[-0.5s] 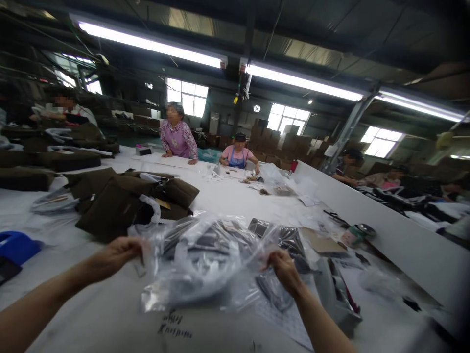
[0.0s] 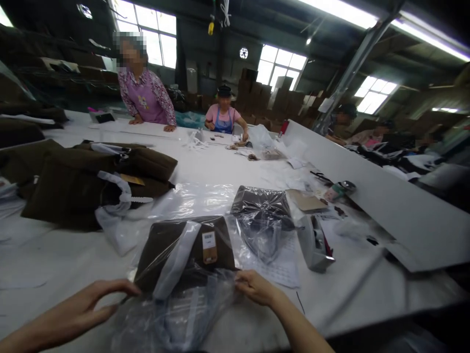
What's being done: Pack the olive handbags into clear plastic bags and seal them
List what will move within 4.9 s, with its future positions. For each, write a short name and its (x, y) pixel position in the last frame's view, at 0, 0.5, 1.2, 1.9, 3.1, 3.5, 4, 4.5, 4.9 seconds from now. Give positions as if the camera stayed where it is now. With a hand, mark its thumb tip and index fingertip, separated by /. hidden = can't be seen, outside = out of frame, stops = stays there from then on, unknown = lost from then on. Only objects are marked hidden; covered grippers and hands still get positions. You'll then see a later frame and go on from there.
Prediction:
olive handbag with white-wrapped handles: (187, 257) (188, 243) (202, 234) stops
clear plastic bag: (184, 279) (190, 253) (203, 243) stops
olive handbag wrapped in plastic: (262, 211) (262, 211) (268, 195) stops
white sheet of labels: (275, 265) (275, 265) (275, 265) (273, 249) (272, 246) (277, 248) (276, 249) (276, 243) (279, 241)
white paper strip: hidden hidden hidden (279, 247) (283, 248) (290, 249) (299, 238) (290, 230) (290, 230)
right hand: (239, 286)/(235, 290) (293, 291)/(284, 276) (271, 204)/(265, 199) (301, 282)/(307, 270) (298, 279)/(297, 263) (301, 275)/(300, 256) (300, 274)/(300, 275) (299, 260)/(297, 269) (295, 262)/(292, 269)

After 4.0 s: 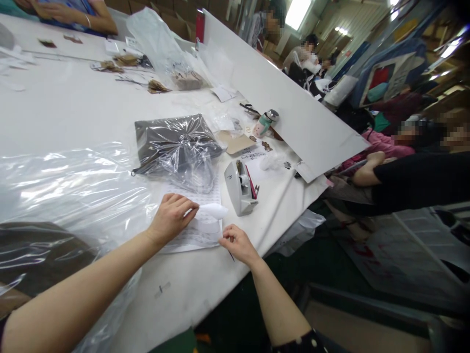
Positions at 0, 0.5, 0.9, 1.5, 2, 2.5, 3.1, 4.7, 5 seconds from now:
olive handbag with white-wrapped handles: (35, 263) (35, 263) (35, 263) (35, 263) (35, 263) (35, 263) (35, 263) outside outside
clear plastic bag: (50, 275) (50, 275) (50, 275) (50, 275) (50, 275) (50, 275) (50, 275) outside outside
white sheet of labels: (195, 222) (185, 220) (185, 218) (188, 223) (160, 262) stops
small white sticker: hidden hidden hidden (163, 258) outside hidden hidden hidden hidden
white paper strip: (209, 210) (189, 208) (189, 208) hidden hidden hidden hidden hidden hidden
left hand: (197, 209)/(196, 209) (213, 243)/(207, 243) (207, 245)/(206, 248) (146, 262)/(148, 257) outside unknown
right hand: (220, 242)/(221, 241) (214, 233)/(215, 239) (208, 239)/(208, 245) (178, 263)/(172, 259) outside unknown

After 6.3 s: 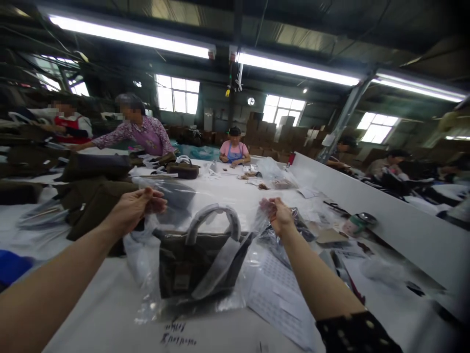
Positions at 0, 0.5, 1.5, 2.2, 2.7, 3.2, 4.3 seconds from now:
olive handbag with white-wrapped handles: (202, 263) (206, 254) (213, 273) hidden hidden hidden (227, 265)
clear plastic bag: (202, 255) (206, 266) (212, 301) hidden hidden hidden (217, 303)
left hand: (156, 188)/(161, 194) (139, 274)/(146, 288) (197, 284)/(195, 286) unknown
right hand: (274, 195)/(272, 199) (269, 265)/(267, 278) outside (321, 337)/(312, 334) (364, 289)/(368, 290) (337, 302)/(347, 314) outside

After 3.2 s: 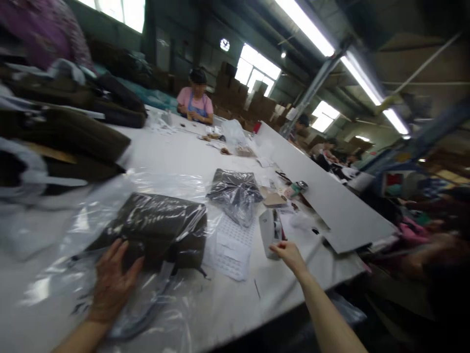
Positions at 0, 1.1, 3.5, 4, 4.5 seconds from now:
olive handbag with white-wrapped handles: hidden (164, 230) hidden (174, 259) (154, 272)
clear plastic bag: hidden (144, 272) hidden (162, 275) (139, 289)
piece of clear tape: hidden hidden (285, 242) (265, 251) hidden
right hand: (268, 247)/(274, 254) (190, 327)/(177, 325) (290, 235)/(290, 238) (264, 248)/(270, 256) (140, 263)/(153, 242)

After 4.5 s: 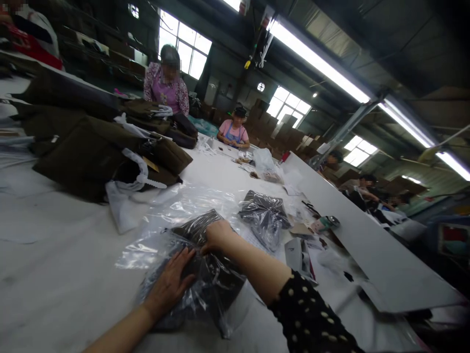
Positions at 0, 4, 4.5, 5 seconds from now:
olive handbag with white-wrapped handles: (84, 159) (86, 189) (197, 248) (231, 289)
left hand: (191, 275)/(194, 253) (124, 98)/(106, 114) (220, 202)/(201, 206) (241, 259)/(225, 265)

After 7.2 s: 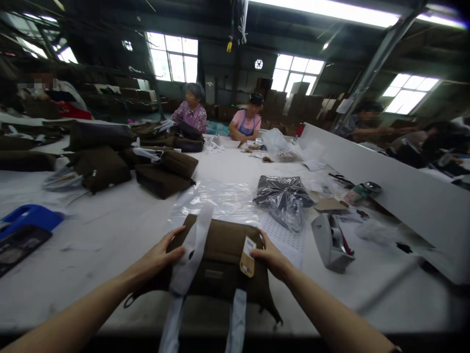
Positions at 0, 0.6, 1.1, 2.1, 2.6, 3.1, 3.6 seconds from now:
olive handbag with white-wrapped handles: (217, 263) (215, 276) (216, 233) stops
clear plastic bag: (217, 201) (217, 201) (217, 201) (218, 193) (207, 203) (212, 201) (210, 199)
left hand: (184, 246)/(186, 231) (184, 295)/(175, 268) unknown
right hand: (250, 255)/(254, 230) (241, 276)/(250, 245) (251, 221)/(248, 217) (233, 214)/(227, 213) (237, 217)/(239, 218) (244, 209)/(242, 209) (232, 220)/(230, 220)

